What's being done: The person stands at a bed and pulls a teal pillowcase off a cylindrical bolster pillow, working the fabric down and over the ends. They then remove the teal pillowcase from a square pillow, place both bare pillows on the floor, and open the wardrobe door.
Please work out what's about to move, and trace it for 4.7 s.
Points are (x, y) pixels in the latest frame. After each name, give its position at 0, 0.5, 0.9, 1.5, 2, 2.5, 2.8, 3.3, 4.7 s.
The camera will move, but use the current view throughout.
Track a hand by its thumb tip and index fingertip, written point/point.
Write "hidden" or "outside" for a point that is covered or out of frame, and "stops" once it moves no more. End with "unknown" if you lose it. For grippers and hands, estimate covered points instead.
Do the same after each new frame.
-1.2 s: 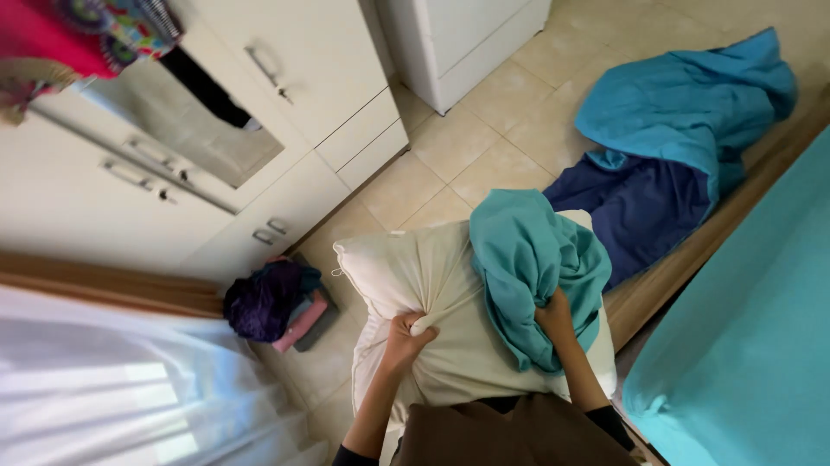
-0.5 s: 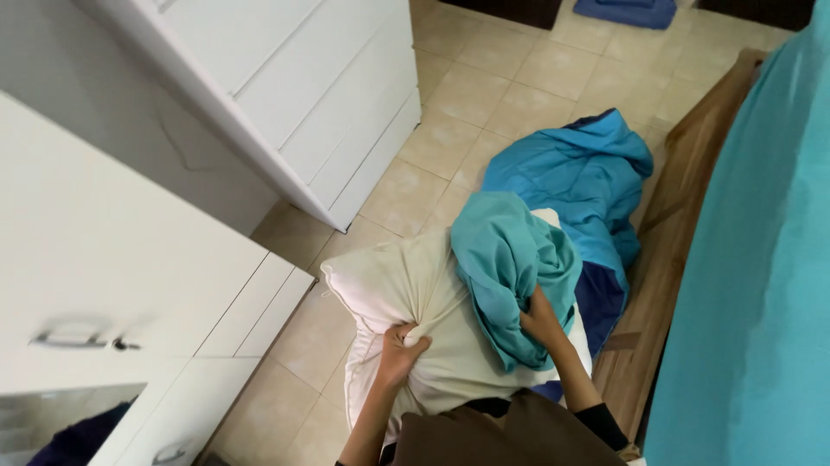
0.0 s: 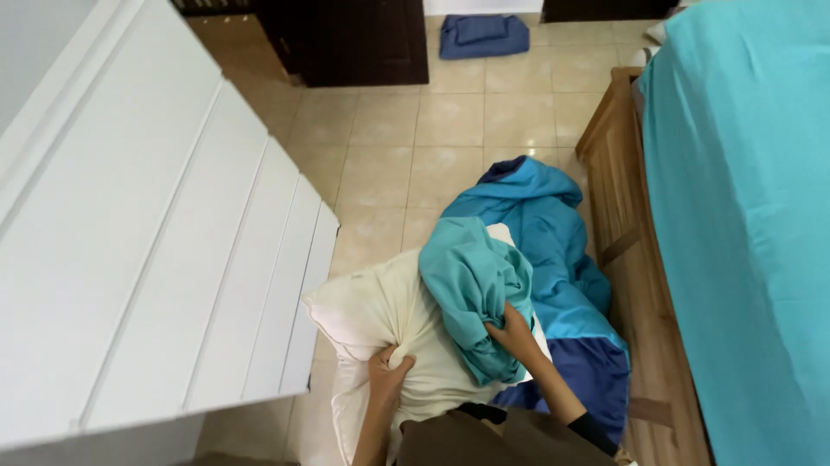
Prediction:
cream square pillow: (409, 324) (430, 199) (434, 121) (430, 1) outside (625, 35) stops
teal pillowcase: (476, 291) (531, 235) (530, 162) (490, 66) (572, 9) (801, 31) (791, 363) stops
dark wooden door with silver handle: (350, 39) (350, 39) (350, 39) (350, 39) (350, 39) (350, 39) (350, 39) (350, 39) (55, 288)
left hand: (413, 356)/(413, 347) (438, 264)/(440, 266) (446, 193)/(448, 192) (429, 75)/(431, 72) outside (576, 40)/(587, 33) (599, 73)/(609, 77) (550, 146)/(547, 155) (448, 247)/(445, 253)
right hand: (484, 323)/(488, 296) (509, 277)/(521, 266) (511, 186)/(521, 180) (490, 87)/(500, 83) (582, 24)/(596, 24) (790, 29)/outside (581, 145)/(593, 159) (406, 104)/(397, 113) (82, 331)/(0, 328)

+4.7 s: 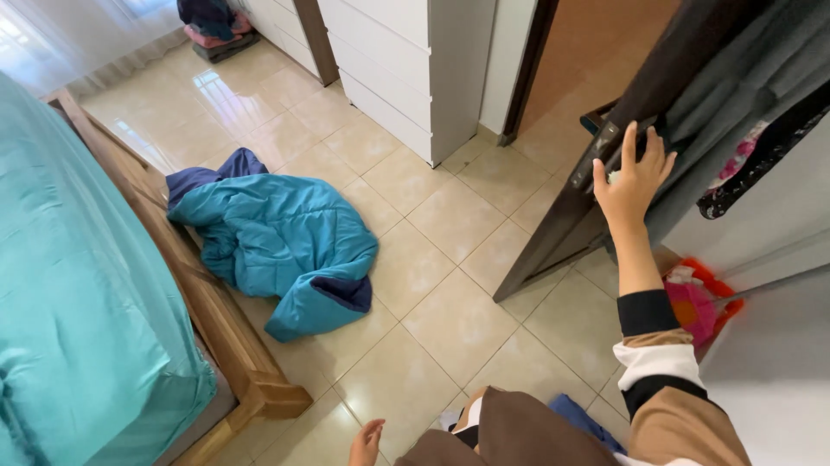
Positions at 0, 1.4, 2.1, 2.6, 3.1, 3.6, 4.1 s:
dark wooden door with silver handle: (622, 155) (643, 119) (619, 126) (579, 116) (514, 166) hidden hidden
left hand: (384, 417)/(386, 410) (383, 295)/(387, 293) (379, 333)/(381, 329) (379, 348)/(379, 345) (379, 409)/(376, 406) outside outside
right hand: (598, 158)/(636, 124) (533, 94)/(551, 48) (528, 81)/(548, 43) (519, 72)/(540, 34) (424, 244)/(425, 220) (309, 433)/(300, 439) (118, 397)/(113, 402)

